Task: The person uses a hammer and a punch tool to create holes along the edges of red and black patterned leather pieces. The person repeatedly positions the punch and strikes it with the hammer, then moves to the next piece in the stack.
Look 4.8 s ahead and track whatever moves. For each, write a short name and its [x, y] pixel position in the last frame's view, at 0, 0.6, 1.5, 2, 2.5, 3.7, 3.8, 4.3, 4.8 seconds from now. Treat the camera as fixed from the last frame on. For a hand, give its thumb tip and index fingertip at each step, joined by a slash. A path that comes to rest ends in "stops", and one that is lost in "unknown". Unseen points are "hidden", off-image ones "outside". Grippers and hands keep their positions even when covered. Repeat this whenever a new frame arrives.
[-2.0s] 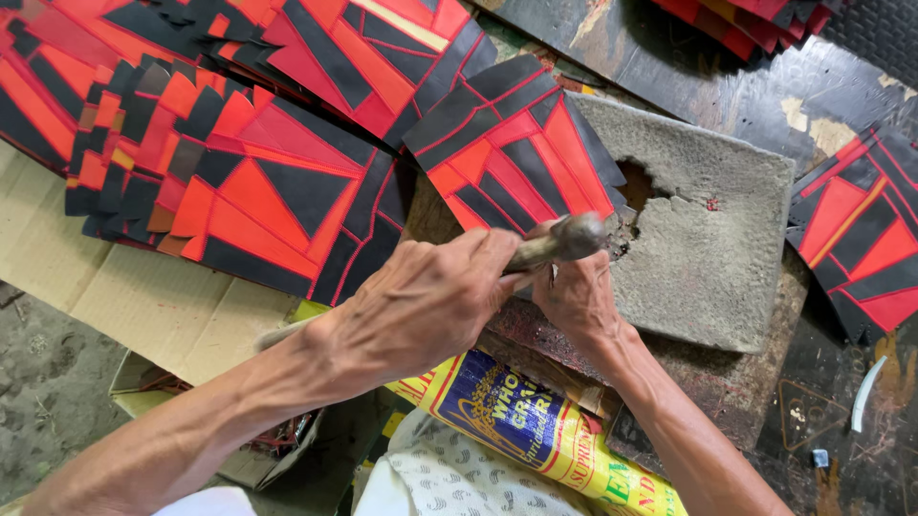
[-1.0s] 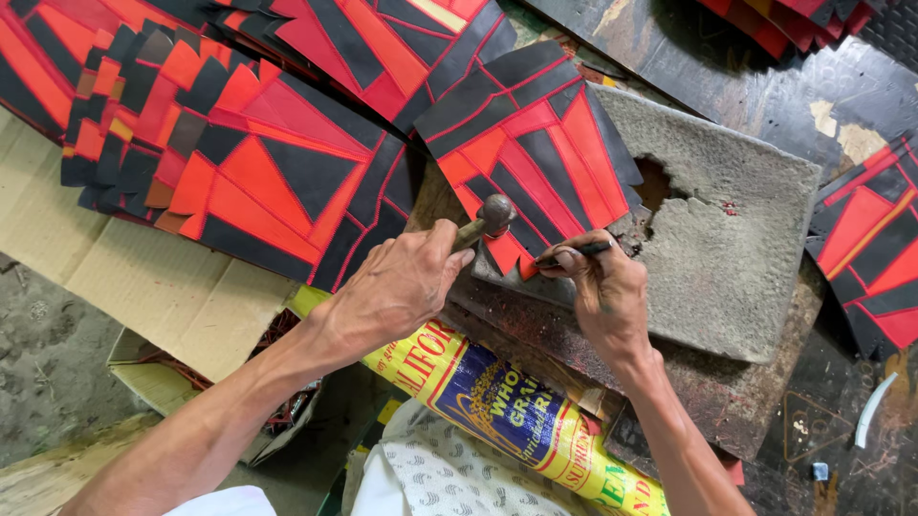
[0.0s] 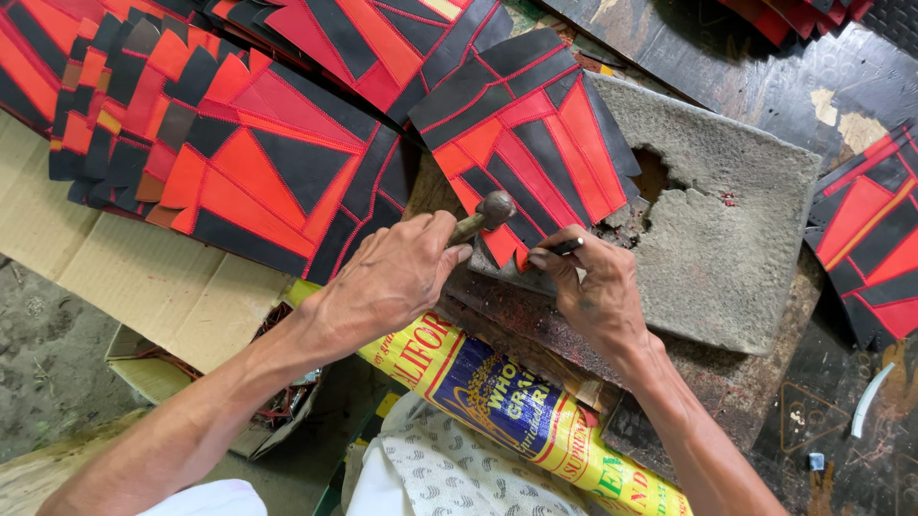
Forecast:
ball-peen hammer with wooden handle: [473, 224] [564, 240] [514, 217] [536, 214] [549, 228] [528, 211] [533, 210] [519, 223] [468, 220]
thin metal hole punch: [556, 251] [559, 244] [564, 235] [547, 237] hidden [559, 229] [558, 229] [555, 223] [553, 217]
left hand: [462, 252]/[439, 243] [524, 267]/[513, 250] [494, 256]/[467, 239] [522, 251]/[488, 234] [523, 255]/[492, 241] [506, 251]/[471, 238] [518, 246]/[486, 232] [499, 251]/[469, 239] [457, 249]/[427, 247]
right hand: [538, 254]/[547, 249] [547, 254]/[550, 245] [554, 235]/[553, 238] [537, 246]/[539, 238] [542, 242]/[540, 228] [549, 229]/[546, 217] [549, 232]/[544, 221] [536, 240]/[538, 228] [543, 219]/[540, 221]

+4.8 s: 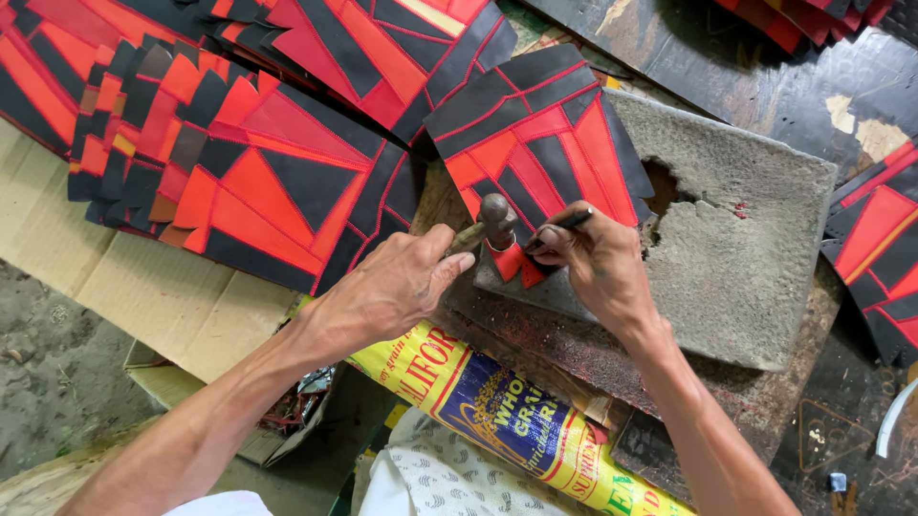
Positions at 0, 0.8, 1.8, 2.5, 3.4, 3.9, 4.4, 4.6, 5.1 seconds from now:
ball-peen hammer with wooden handle: [475, 232] [472, 232] [474, 221] [474, 226] [511, 206] [529, 203] [489, 230] [491, 229] [567, 181]
thin metal hole punch: [561, 228] [550, 234] [567, 221] [556, 245] [537, 254] [546, 246] [555, 238] [554, 239] [563, 236]
left hand: [464, 262]/[434, 260] [464, 259]/[431, 258] [468, 246]/[439, 241] [468, 253]/[436, 252] [498, 256]/[471, 243] [534, 264]/[507, 237] [479, 265]/[443, 253] [479, 265]/[443, 253] [544, 258]/[533, 206]
right hand: [551, 230]/[547, 233] [544, 238]/[540, 238] [559, 213]/[563, 228] [542, 247]/[542, 249] [528, 257]/[528, 255] [523, 256]/[522, 247] [541, 240]/[547, 241] [538, 240]/[544, 240] [525, 251]/[531, 245]

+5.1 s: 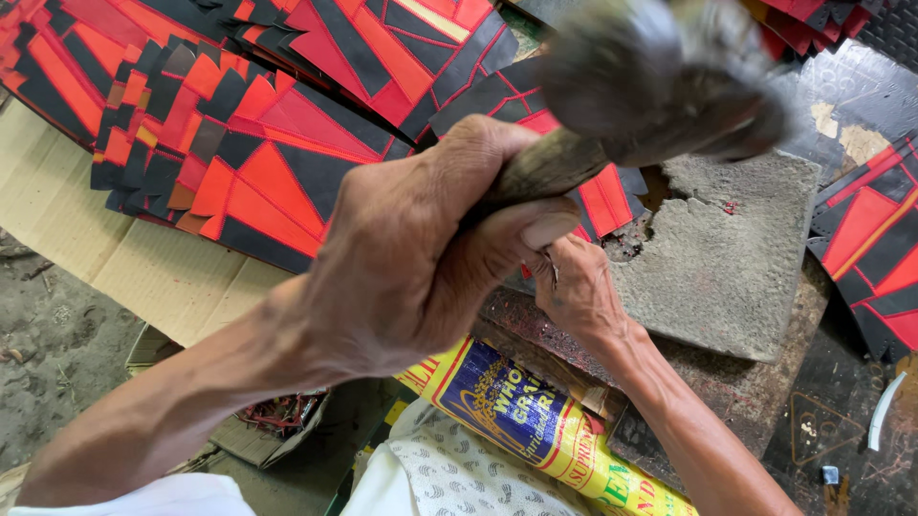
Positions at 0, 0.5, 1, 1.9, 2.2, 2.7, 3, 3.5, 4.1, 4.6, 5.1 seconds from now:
ball-peen hammer with wooden handle: [562, 158] [499, 215] [492, 213] [531, 231] [444, 208] [438, 119] [481, 82] [504, 65] [502, 51] [446, 170] [465, 213]
thin metal hole punch: [562, 235] [570, 233] [560, 240] [567, 235] [569, 233] [704, 245] [637, 259] [574, 239] [559, 240] [550, 244] [545, 243]
red and black patchwork leather piece: [514, 106] [514, 106] [514, 106] [514, 106] [514, 106] [509, 180] [512, 163] [521, 150] [526, 151] [519, 143] [519, 143]
left hand: [541, 227]/[532, 183] [489, 248]/[464, 236] [483, 246]/[458, 232] [526, 251]/[493, 237] [464, 231]/[435, 234] [461, 156]/[446, 131] [467, 113]/[470, 82] [483, 90]/[496, 64] [490, 76]/[502, 39] [459, 199]/[420, 197] [476, 250]/[439, 236]
right hand: [525, 249]/[531, 243] [551, 230]/[550, 233] [544, 239]/[544, 243] [528, 252]/[523, 240] [568, 215]/[563, 236] [700, 237]/[690, 237] [635, 254]/[629, 249] [565, 239]/[564, 236] [545, 244]/[544, 242] [537, 245]/[541, 243] [524, 246]/[537, 241]

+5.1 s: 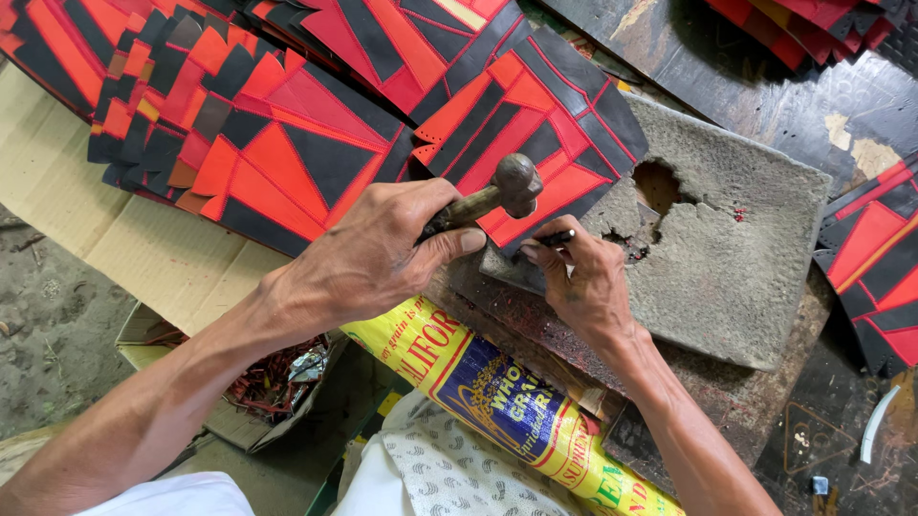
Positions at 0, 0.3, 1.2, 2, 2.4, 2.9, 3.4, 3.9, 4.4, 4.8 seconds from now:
ball-peen hammer with wooden handle: [473, 206] [502, 214] [494, 208] [565, 144] [504, 205] [500, 206] [574, 147] [551, 162] [503, 206] [502, 204]
thin metal hole punch: [549, 241] [544, 243] [557, 230] [561, 227] [562, 225] [563, 227] [552, 230] [541, 233] [566, 227] [565, 225]
left hand: [483, 245]/[445, 228] [512, 251]/[486, 229] [487, 240]/[455, 229] [580, 214]/[568, 179] [493, 236]/[461, 226] [493, 239]/[455, 230] [577, 207]/[528, 199] [526, 219]/[508, 192] [490, 237]/[457, 224] [492, 236]/[456, 225]
right hand: [528, 243]/[541, 238] [531, 245]/[530, 236] [542, 231]/[549, 236] [529, 243]/[543, 245] [548, 222]/[548, 228] [544, 226]/[548, 228] [529, 235]/[533, 228] [531, 236]/[530, 223] [552, 226]/[554, 223] [547, 225]/[551, 225]

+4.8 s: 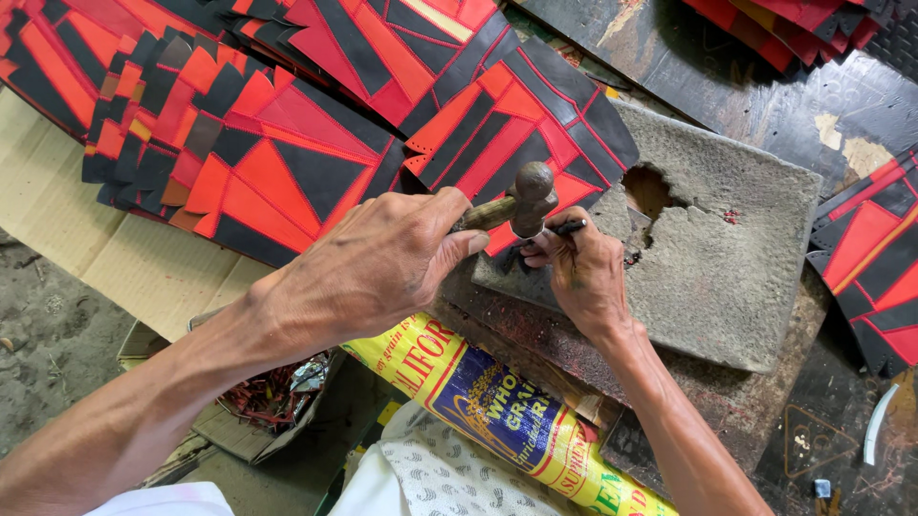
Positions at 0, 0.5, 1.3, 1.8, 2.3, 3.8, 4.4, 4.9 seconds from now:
ball-peen hammer with wooden handle: [492, 214] [594, 126] [448, 164] [449, 166] [435, 174] [463, 222] [463, 211] [469, 218]
thin metal hole punch: [559, 231] [570, 232] [588, 233] [559, 234] [555, 233] [553, 244] stops
left hand: [482, 246]/[447, 235] [567, 214]/[551, 170] [473, 198]/[450, 169] [467, 195]/[442, 183] [450, 209]/[414, 205] [453, 249]/[423, 246] [457, 240]/[423, 240] [460, 248]/[430, 242]
right hand: [541, 231]/[546, 231] [533, 239]/[535, 238] [590, 228]/[584, 224] [543, 233]/[544, 235] [538, 231]/[539, 232] [543, 245]/[544, 244] stops

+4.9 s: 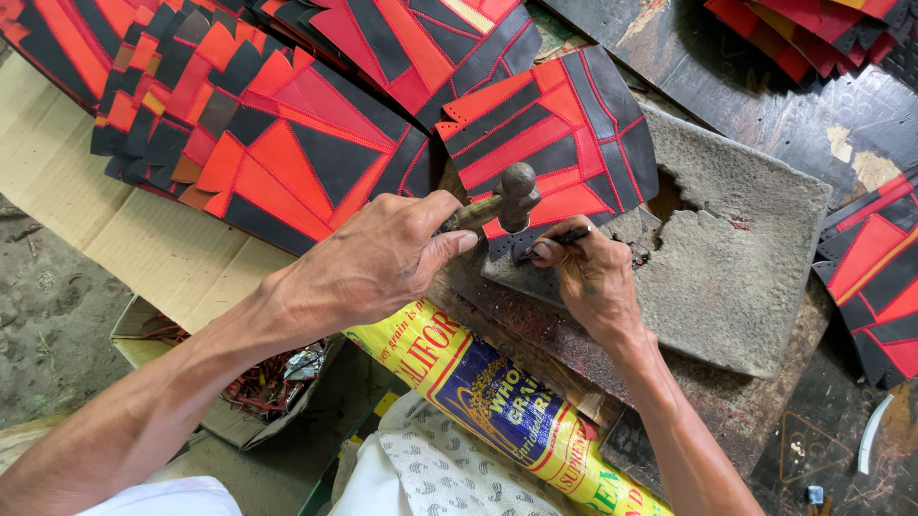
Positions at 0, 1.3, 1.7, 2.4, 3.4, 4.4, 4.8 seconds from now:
ball-peen hammer with wooden handle: [482, 211] [629, 171] [541, 232] [546, 221] [518, 218] [436, 191] [457, 213]
thin metal hole punch: [559, 241] hidden hidden hidden [564, 233] [579, 229] [644, 247]
red and black patchwork leather piece: [549, 145] [549, 145] [549, 145] [549, 145] [549, 145] [549, 145] [607, 144]
left hand: [471, 240]/[441, 232] [616, 232]/[595, 185] [522, 264]/[490, 247] [529, 254]/[503, 230] [496, 254]/[467, 237] [457, 223]/[433, 224] [491, 229]/[472, 218]
right hand: [543, 244]/[545, 243] [545, 260]/[548, 247] [539, 250]/[531, 235] [538, 249]/[538, 236] [554, 233]/[546, 216] [588, 209]/[564, 224] [665, 233]/[647, 237]

